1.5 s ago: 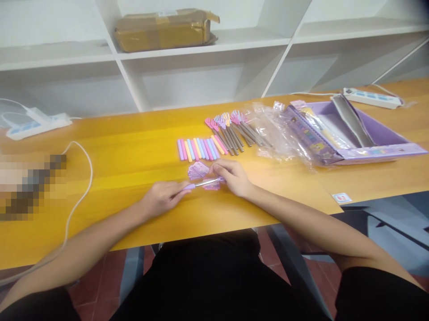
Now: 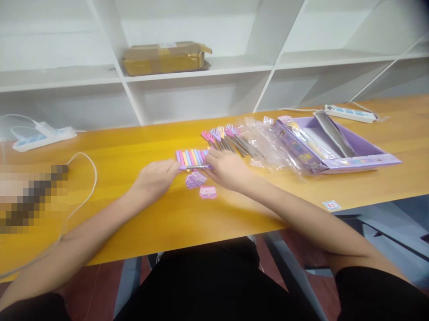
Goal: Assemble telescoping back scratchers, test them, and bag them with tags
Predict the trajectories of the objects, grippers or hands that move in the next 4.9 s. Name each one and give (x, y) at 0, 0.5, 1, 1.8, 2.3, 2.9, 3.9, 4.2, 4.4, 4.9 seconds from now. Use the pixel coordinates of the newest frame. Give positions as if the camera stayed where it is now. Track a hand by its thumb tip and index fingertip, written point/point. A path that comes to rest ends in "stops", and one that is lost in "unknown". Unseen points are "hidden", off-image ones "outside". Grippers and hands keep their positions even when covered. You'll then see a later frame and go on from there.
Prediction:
purple telescoping back scratcher: (193, 168) (176, 129) (179, 112) (182, 93) (191, 89) (187, 90) (193, 94) (197, 94) (193, 95) (192, 98)
left hand: (177, 168)/(174, 173) (149, 129)/(146, 143) (121, 125)/(119, 130) (33, 96)/(34, 122) (47, 94)/(40, 118) (59, 103)/(42, 117) (57, 111)/(50, 120) (70, 110)/(66, 119) (65, 112)/(60, 121) (77, 114)/(76, 124)
right hand: (205, 165)/(209, 167) (203, 118)/(196, 131) (229, 71)/(228, 108) (309, 65)/(310, 85) (332, 51)/(339, 78) (295, 73)/(313, 82) (294, 80)/(311, 89) (296, 76)/(313, 87) (290, 78)/(307, 88) (281, 80)/(295, 89)

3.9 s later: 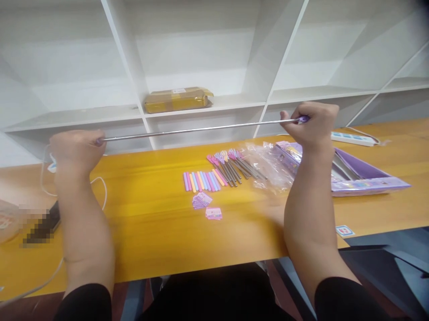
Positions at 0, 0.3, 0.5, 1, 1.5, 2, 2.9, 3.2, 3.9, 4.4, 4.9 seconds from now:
purple telescoping back scratcher: (200, 129) (203, 129) (200, 130) (199, 132) (200, 135) (187, 148) (186, 161) stops
left hand: (97, 142)/(92, 149) (107, 142)/(103, 148) (103, 143)/(99, 150) (110, 144)/(109, 151) (134, 146)/(134, 152) (154, 156)/(157, 160) (174, 163)/(174, 170) (175, 163)/(175, 170) (176, 166)/(178, 172) (185, 164)/(184, 167) (177, 165)/(179, 171)
right hand: (282, 116)/(297, 124) (283, 114)/(298, 122) (279, 116)/(293, 124) (271, 117)/(283, 124) (251, 121)/(263, 129) (210, 140)/(215, 147) (192, 159)/(193, 161) (192, 161)/(194, 163) (189, 165)/(191, 167) (194, 159)/(192, 161) (194, 161)/(192, 164)

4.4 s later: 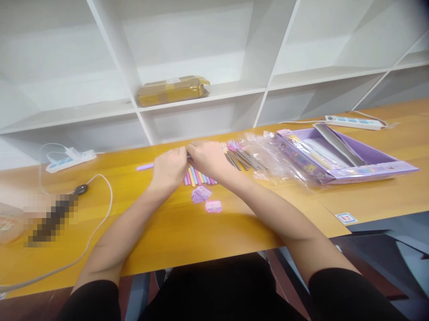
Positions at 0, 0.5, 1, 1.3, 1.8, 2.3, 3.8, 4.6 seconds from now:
purple telescoping back scratcher: (188, 158) (185, 157) (186, 152) (185, 142) (189, 127) (194, 123) (196, 121) (200, 120)
left hand: (181, 159)/(181, 161) (173, 160)/(176, 166) (165, 156)/(169, 162) (153, 151)/(158, 157) (118, 141)/(117, 149) (110, 143)/(104, 149) (105, 142)/(100, 147) (90, 138)/(91, 147)
right hand: (191, 152)/(189, 155) (191, 155)/(189, 159) (202, 145)/(199, 149) (214, 132)/(211, 138) (252, 107)/(257, 118) (277, 101)/(281, 111) (287, 101)/(295, 108) (289, 97)/(302, 105)

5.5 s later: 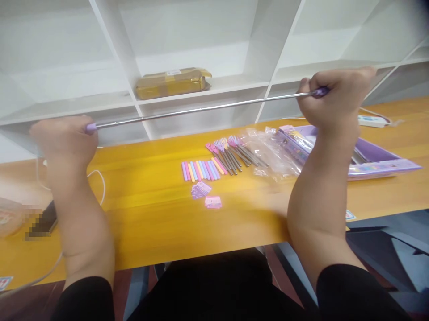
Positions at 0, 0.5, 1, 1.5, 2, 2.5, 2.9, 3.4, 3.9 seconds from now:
purple telescoping back scratcher: (204, 109) (200, 121) (186, 135) (177, 149) (179, 150) stops
left hand: (89, 134)/(84, 138) (134, 136)/(135, 145) (147, 142)/(150, 151) (155, 148)/(155, 156) (158, 148)/(158, 157) stops
right hand: (295, 83)/(312, 95) (245, 103)/(256, 113) (212, 131)/(209, 133) (189, 149)/(191, 153) (192, 152)/(193, 154) stops

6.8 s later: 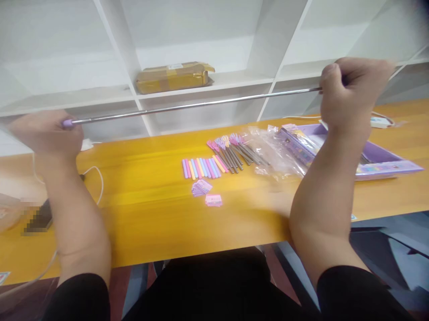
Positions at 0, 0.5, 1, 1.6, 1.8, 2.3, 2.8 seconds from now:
purple telescoping back scratcher: hidden (204, 104) (199, 106) (201, 113) (200, 116) (192, 137) (189, 139)

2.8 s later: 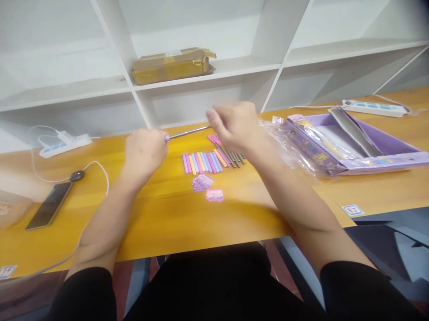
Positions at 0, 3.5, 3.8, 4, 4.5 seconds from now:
purple telescoping back scratcher: (188, 132) (172, 102) (164, 90) (159, 105) (190, 114)
clear plastic bag: hidden (354, 21) (247, 97) (218, 88) (210, 102)
left hand: (160, 140)/(160, 150) (165, 132)/(174, 129) (167, 114)/(172, 122) (161, 119)/(162, 125) (186, 120)/(191, 141)
right hand: (200, 113)/(215, 130) outside (286, 27)/(306, 37) (264, 39)/(287, 52) (247, 50)/(250, 53)

